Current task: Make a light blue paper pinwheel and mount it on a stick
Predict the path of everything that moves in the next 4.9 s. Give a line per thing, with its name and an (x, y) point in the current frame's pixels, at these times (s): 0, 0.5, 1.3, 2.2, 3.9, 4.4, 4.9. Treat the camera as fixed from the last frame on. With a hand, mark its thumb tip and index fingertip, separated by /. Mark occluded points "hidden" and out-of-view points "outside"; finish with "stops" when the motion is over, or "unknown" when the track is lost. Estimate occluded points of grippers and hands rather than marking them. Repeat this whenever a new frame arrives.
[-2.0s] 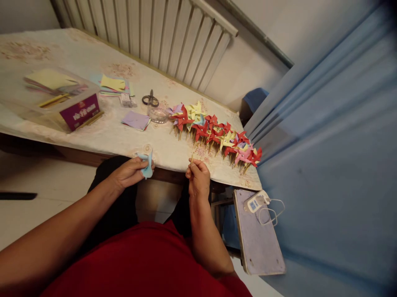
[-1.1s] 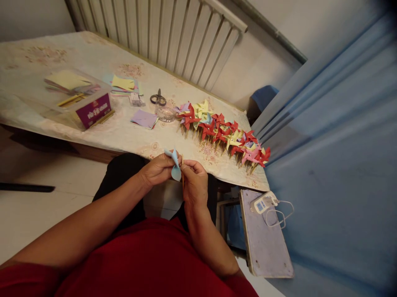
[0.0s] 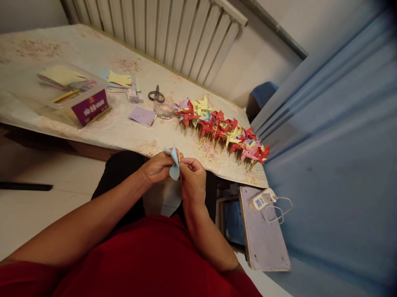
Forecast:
light blue paper pinwheel: (174, 163) (175, 162) (174, 163) (171, 162) (179, 153) (185, 153) (186, 151)
thin wooden stick: (181, 176) (181, 176) (180, 176) hidden (182, 171) (186, 169) (185, 168)
left hand: (179, 161)/(175, 160) (178, 161)/(176, 160) (178, 161)/(175, 159) (178, 162)/(174, 159) (182, 152)/(180, 153) (190, 153)/(186, 154) (191, 152)/(185, 153)
right hand: (178, 162)/(181, 162) (178, 162)/(182, 161) (177, 162)/(180, 161) (174, 163)/(176, 163) (182, 177)/(182, 179) (187, 175)/(186, 175) (184, 173)/(184, 173)

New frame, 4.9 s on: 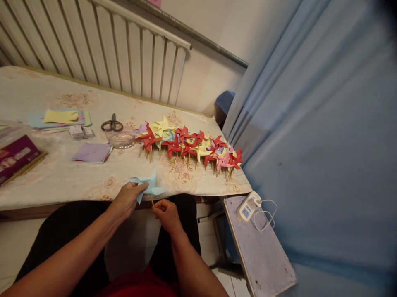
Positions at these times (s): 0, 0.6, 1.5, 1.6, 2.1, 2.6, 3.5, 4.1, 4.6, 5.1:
light blue paper pinwheel: (148, 185) (145, 188) (151, 185) (152, 182) (145, 153) (139, 134) (145, 145) (138, 148) (137, 149) (140, 151)
thin wooden stick: (153, 204) (151, 204) (155, 203) (155, 200) (145, 170) (139, 151) (145, 160) (140, 161) stops
left hand: (153, 185)/(147, 187) (151, 187)/(146, 188) (139, 186)/(140, 192) (137, 184)/(139, 189) (130, 160)/(131, 165) (121, 144)/(125, 151) (122, 149)/(129, 157) (129, 155)/(127, 162) (133, 157)/(132, 162) (131, 158)/(130, 161)
right hand: (153, 210)/(153, 211) (151, 211)/(151, 212) (154, 209)/(154, 210) (154, 207)/(154, 208) (145, 177)/(145, 178) (138, 156)/(138, 157) (144, 164)/(142, 164) (140, 165)/(138, 166) stops

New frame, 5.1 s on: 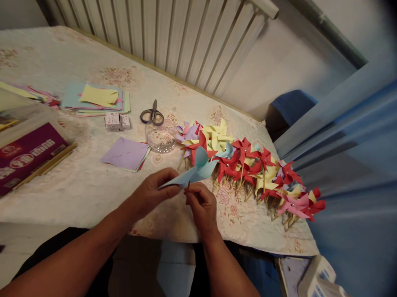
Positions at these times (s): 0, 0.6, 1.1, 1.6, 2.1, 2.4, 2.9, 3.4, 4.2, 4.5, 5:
light blue paper pinwheel: (192, 172) (185, 170) (183, 170) (185, 168) (187, 166) (186, 166) (182, 166) (190, 165) (186, 164) (185, 165) (182, 166)
left hand: (183, 188)/(178, 189) (160, 179)/(176, 166) (160, 169)/(174, 167) (187, 190)/(182, 189) (182, 188)/(179, 188) (181, 181)/(178, 190) (182, 183)/(179, 186) (164, 171)/(168, 173) (172, 187)/(173, 177) (176, 188)/(174, 183) (182, 185)/(180, 184)

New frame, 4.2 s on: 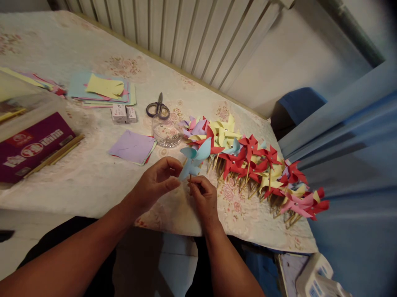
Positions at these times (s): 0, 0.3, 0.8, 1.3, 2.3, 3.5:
left hand: (182, 181)/(181, 171) (186, 182)/(182, 177) (190, 180)/(187, 178) (187, 176)/(182, 175) (184, 176)/(180, 174) (188, 173)/(183, 174)

